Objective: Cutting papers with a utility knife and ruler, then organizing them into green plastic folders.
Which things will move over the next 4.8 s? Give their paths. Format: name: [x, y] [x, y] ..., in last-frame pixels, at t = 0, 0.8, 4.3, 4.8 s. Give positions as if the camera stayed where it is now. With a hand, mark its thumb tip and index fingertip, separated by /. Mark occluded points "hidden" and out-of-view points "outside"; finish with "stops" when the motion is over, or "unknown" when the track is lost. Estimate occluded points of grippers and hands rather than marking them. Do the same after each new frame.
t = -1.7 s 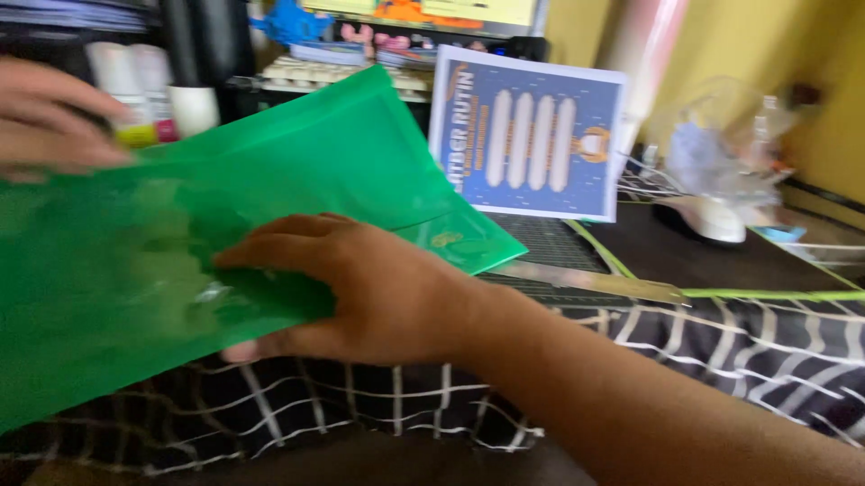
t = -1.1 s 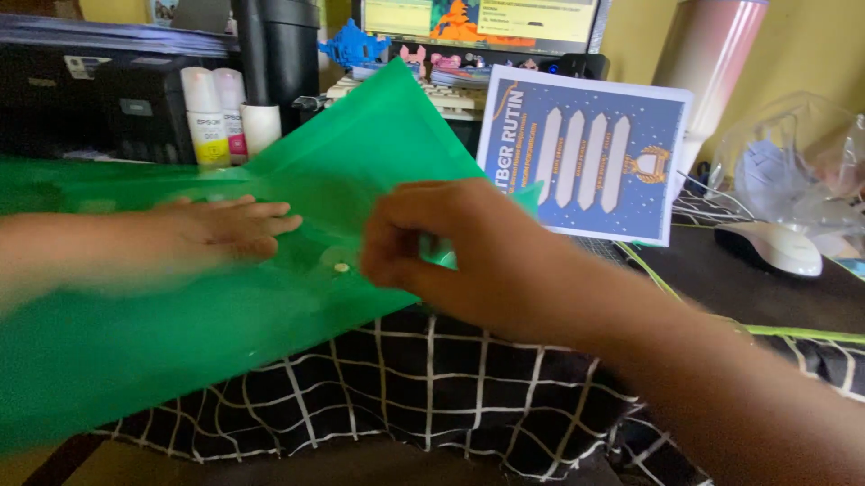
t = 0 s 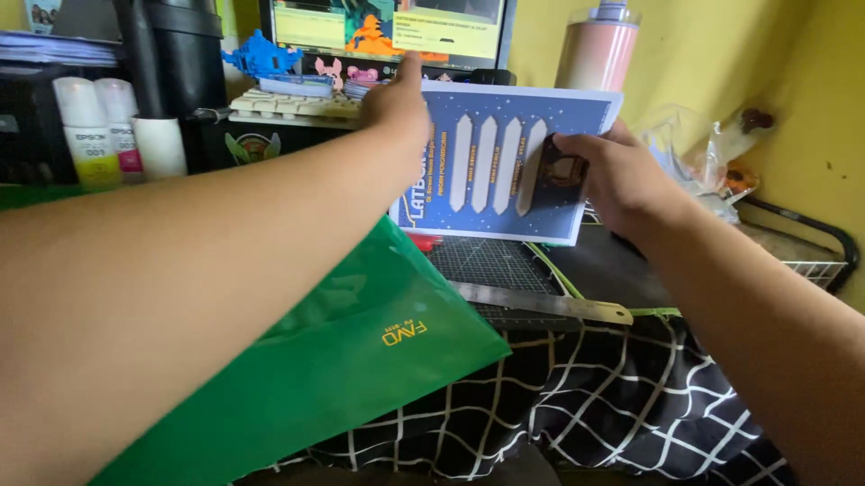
green plastic snap folder: [304, 364] [304, 364] outside [42, 151]
stack of cut blue certificates: [497, 165] [534, 170] [245, 174] outside
left hand: [420, 51]/[412, 90] [487, 91]/[484, 102] outside outside
right hand: [563, 138]/[558, 122] [575, 182]/[573, 163] [336, 173]/[326, 187] [10, 143]/[28, 162]

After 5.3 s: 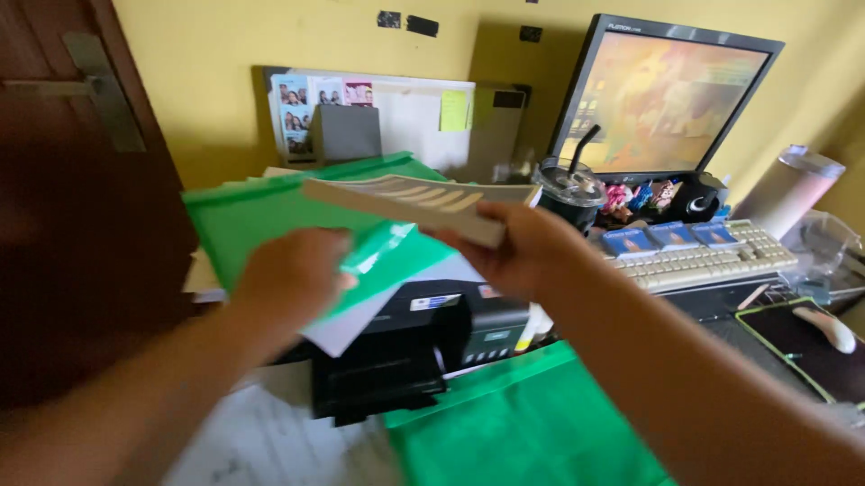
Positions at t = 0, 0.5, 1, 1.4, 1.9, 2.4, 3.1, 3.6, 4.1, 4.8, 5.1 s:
green plastic snap folder: [324, 223] [337, 281] [335, 267] [332, 261] [334, 256] [340, 251] [347, 257] [343, 262] [364, 261] stops
green plastic snap folder: [520, 432] [520, 432] [520, 432] [520, 432] [520, 432] [520, 432] [520, 432] [520, 432] outside outside outside
stack of cut blue certificates: [419, 205] [415, 212] [481, 285] [513, 315] [518, 360] [412, 310] [307, 268] [300, 263] stops
uncut blue certificate sheets: hidden hidden hidden hidden hidden hidden hidden hidden [565, 377] [565, 377] [582, 391]
left hand: [349, 293]/[337, 267] [380, 371]/[362, 386] [384, 391]/[336, 266] [376, 372]/[373, 279] [315, 270]/[335, 261] [334, 319]/[386, 275] [234, 300]/[220, 275] [220, 303]/[209, 281] [313, 423]/[291, 432] outside/[637, 443] outside/[629, 436]
right hand: [481, 203]/[451, 215] [447, 211]/[434, 224] [534, 316]/[508, 316] [559, 357]/[531, 351] [584, 411]/[554, 399] [423, 315]/[400, 319] [321, 289]/[295, 303] [577, 442]/[624, 438] outside [816, 460]/outside unknown

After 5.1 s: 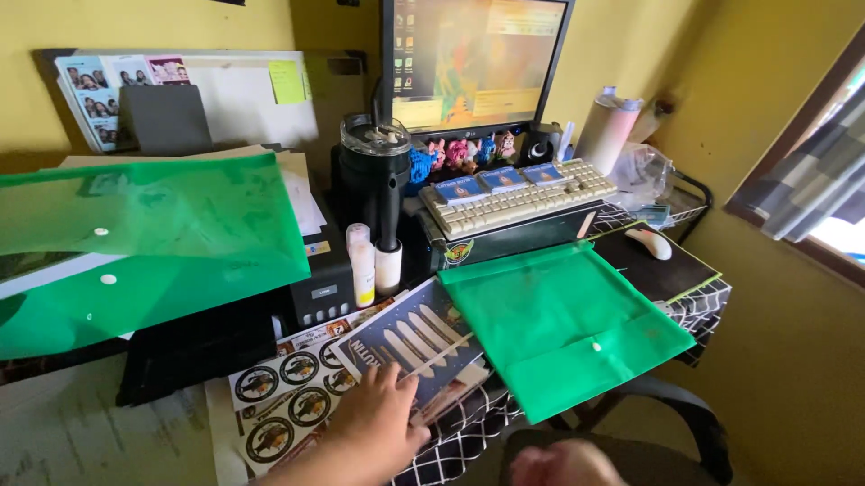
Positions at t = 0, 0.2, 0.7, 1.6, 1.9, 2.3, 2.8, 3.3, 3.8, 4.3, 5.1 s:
green plastic snap folder: [128, 243] [128, 243] [128, 243] [128, 243] [128, 243] [128, 243] [128, 243] [128, 243] [102, 276] [118, 256] [165, 238]
stack of cut blue certificates: hidden [455, 387] [422, 394] [492, 390] [523, 389] [408, 316] [189, 373] [198, 369] [126, 313] [168, 263] [155, 219]
uncut blue certificate sheets: [412, 347] [419, 341] [414, 328] [414, 344] [406, 348] hidden hidden hidden [83, 384] stops
round logo sticker sheets: [286, 402] [286, 402] [318, 353] [278, 397] stops
left hand: [422, 432]/[407, 380] [421, 391]/[402, 395] [414, 363]/[396, 371] [415, 401]/[399, 395] [412, 371]/[397, 397] [222, 291]/[342, 295] [62, 314]/[109, 314] [29, 246]/[30, 212] [35, 192]/[26, 186] [66, 299]/[79, 297] [52, 284]/[66, 273]

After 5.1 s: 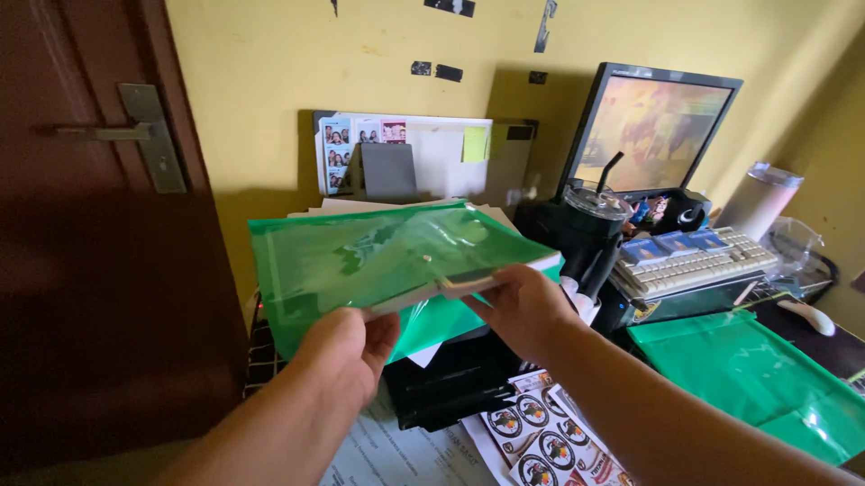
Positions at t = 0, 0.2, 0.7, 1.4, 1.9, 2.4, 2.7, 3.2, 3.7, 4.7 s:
green plastic snap folder: [399, 270] [396, 267] [397, 260] [384, 270] [412, 285] [403, 285] [405, 284] [403, 272] [398, 274] [390, 268]
stack of cut blue certificates: [358, 277] [347, 267] [334, 243] [320, 253] [339, 260] [335, 261] [343, 262] [346, 259] [343, 255] [340, 238]
stack of cut blue certificates: [487, 259] [479, 255] [463, 241] [446, 252] [468, 260] [460, 264] [462, 260] [461, 253] [459, 251] [440, 223]
left hand: [364, 306]/[369, 297] [358, 293]/[360, 290] [311, 240]/[338, 243] [399, 298]/[396, 310] [402, 293]/[405, 309] [394, 302]/[396, 310] [393, 304]/[394, 311] [373, 281]/[389, 295] [371, 299]/[401, 294] [320, 307]/[298, 303]
right hand: [500, 270]/[481, 260] [480, 266]/[482, 262] [473, 307]/[481, 282] [484, 223]/[486, 229] [384, 205]/[387, 204] [379, 205]/[384, 204] [388, 212]/[385, 209] [454, 316]/[446, 328] [442, 302]/[427, 313] [414, 277]/[415, 277]

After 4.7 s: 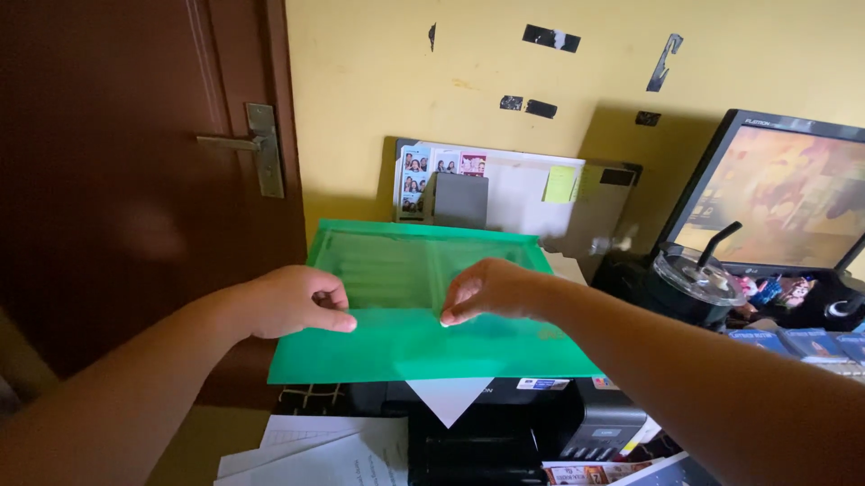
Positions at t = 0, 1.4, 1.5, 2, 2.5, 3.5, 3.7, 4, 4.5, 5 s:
green plastic snap folder: [430, 304] [410, 340] [403, 333] [444, 334] outside hidden hidden hidden hidden hidden
stack of cut blue certificates: [376, 270] hidden hidden [425, 200] outside hidden hidden hidden hidden hidden
stack of cut blue certificates: [487, 267] [517, 281] [516, 278] [620, 281] hidden hidden hidden hidden hidden hidden
round logo sticker sheets: [595, 474] [595, 474] [595, 474] [595, 474] [595, 474] [595, 474] [595, 474] [595, 474] [595, 474] outside
left hand: [350, 332]/[334, 322] [353, 239]/[364, 256] [362, 241]/[370, 253] [352, 268]/[411, 227] outside unknown
right hand: [447, 321]/[450, 319] [499, 311]/[469, 336] [505, 321]/[467, 353] [616, 327]/[582, 315] outside unknown

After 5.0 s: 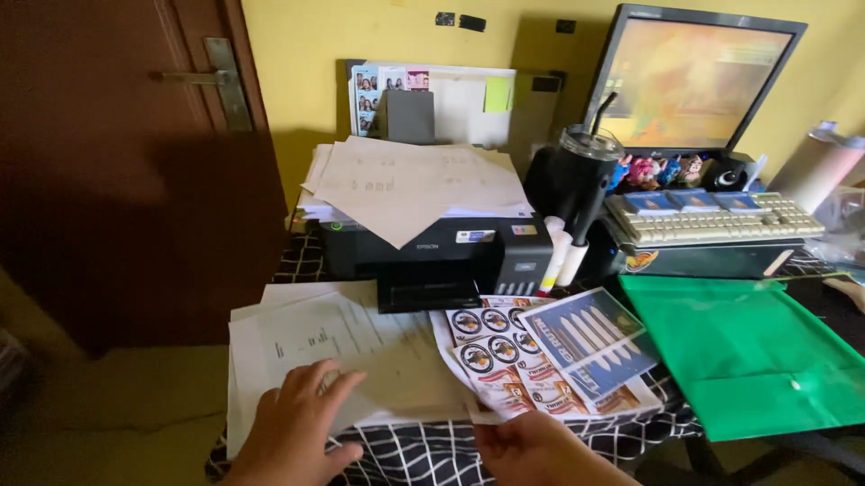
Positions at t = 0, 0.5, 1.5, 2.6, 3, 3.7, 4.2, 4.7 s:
round logo sticker sheets: [514, 358] [488, 336] stops
large white printed sheets: [345, 358] [352, 351] [305, 327] [274, 311] [271, 306] [294, 300] [304, 307] [328, 323]
white forms with a cream slip: hidden [404, 416] [387, 396] [335, 396] [337, 384] [348, 366] [391, 420] outside
left hand: [350, 441]/[350, 366] [320, 400]/[379, 357] [343, 428]/[342, 383] [345, 370]/[340, 359] [345, 366]/[339, 357] [333, 375]/[336, 372] [330, 372]/[335, 373] [397, 426]/[388, 432]
right hand: [496, 444]/[484, 438] [513, 355]/[492, 379] [431, 415]/[423, 417] [377, 389]/[377, 390] [392, 378]/[400, 372] [362, 362]/[366, 358] outside/[439, 469] outside

